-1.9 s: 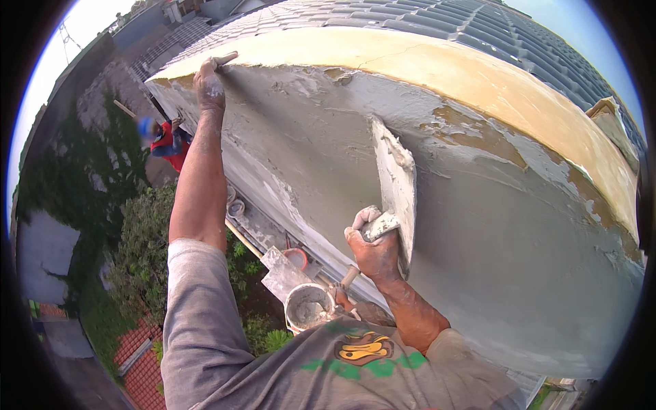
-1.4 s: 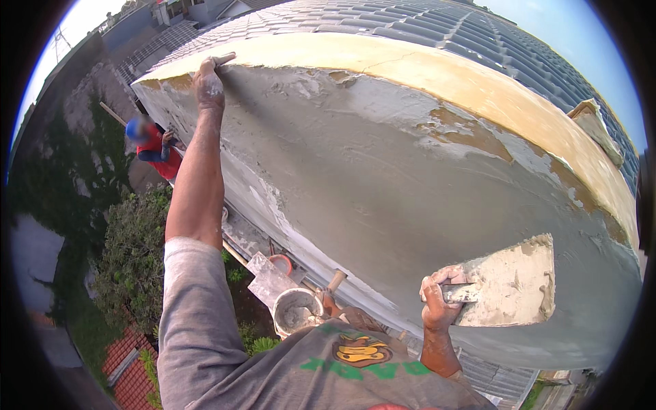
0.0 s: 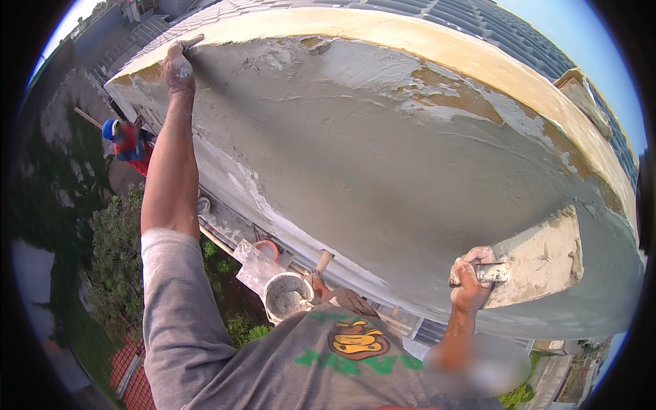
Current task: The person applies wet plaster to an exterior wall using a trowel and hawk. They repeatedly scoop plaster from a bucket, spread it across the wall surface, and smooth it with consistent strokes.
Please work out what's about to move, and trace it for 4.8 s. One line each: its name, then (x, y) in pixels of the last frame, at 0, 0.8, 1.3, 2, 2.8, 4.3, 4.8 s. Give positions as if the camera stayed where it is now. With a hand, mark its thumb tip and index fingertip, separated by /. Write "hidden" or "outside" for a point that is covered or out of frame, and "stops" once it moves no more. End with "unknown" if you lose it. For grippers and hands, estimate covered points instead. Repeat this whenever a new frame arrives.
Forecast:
rectangular plastering trowel: (527, 262) (459, 222) (298, 186) (511, 251) (395, 241) (514, 212) (509, 266)
right hand: (448, 266)/(459, 261) (417, 264)/(425, 260) (290, 203)/(291, 202) (436, 268)/(446, 264) (391, 262)/(396, 252) (445, 254)/(459, 248) (432, 273)/(443, 267)

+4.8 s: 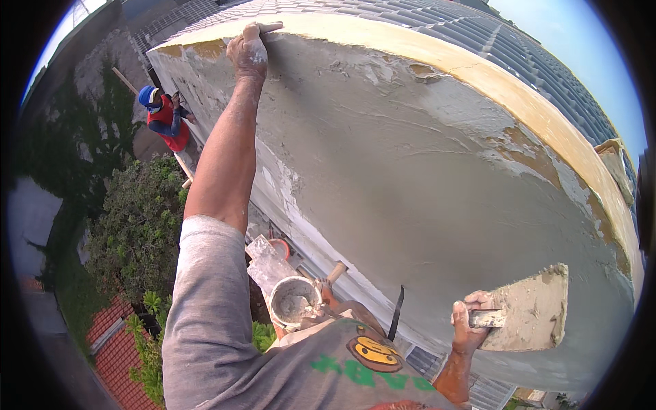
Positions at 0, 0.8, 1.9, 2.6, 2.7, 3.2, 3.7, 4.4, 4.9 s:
rectangular plastering trowel: (525, 312) (411, 274) (311, 224) (337, 211) (360, 228) (308, 225) (311, 201) (419, 246) (320, 223)
left hand: (251, 25)/(272, 23) (239, 22)/(254, 18) (253, 18)/(262, 18) (245, 26)/(248, 23) (252, 25)/(254, 23) (255, 23)/(261, 21) (244, 33)/(248, 28) (240, 36)/(241, 33) (251, 28)/(255, 26)
right hand: (455, 307)/(466, 303) (399, 293)/(405, 290) (300, 243)/(306, 234) (328, 235)/(330, 234) (349, 253)/(352, 250) (299, 245)/(302, 244) (302, 228)/(308, 219) (384, 265)/(390, 265) (320, 245)/(320, 241)

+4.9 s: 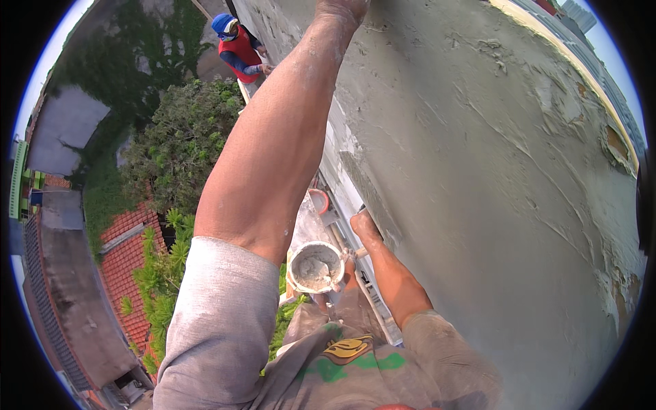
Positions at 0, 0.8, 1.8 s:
rectangular plastering trowel: (369, 199) (394, 188) (396, 200)
right hand: (361, 223)/(363, 219) (375, 207)/(376, 203) (378, 214)/(381, 213)

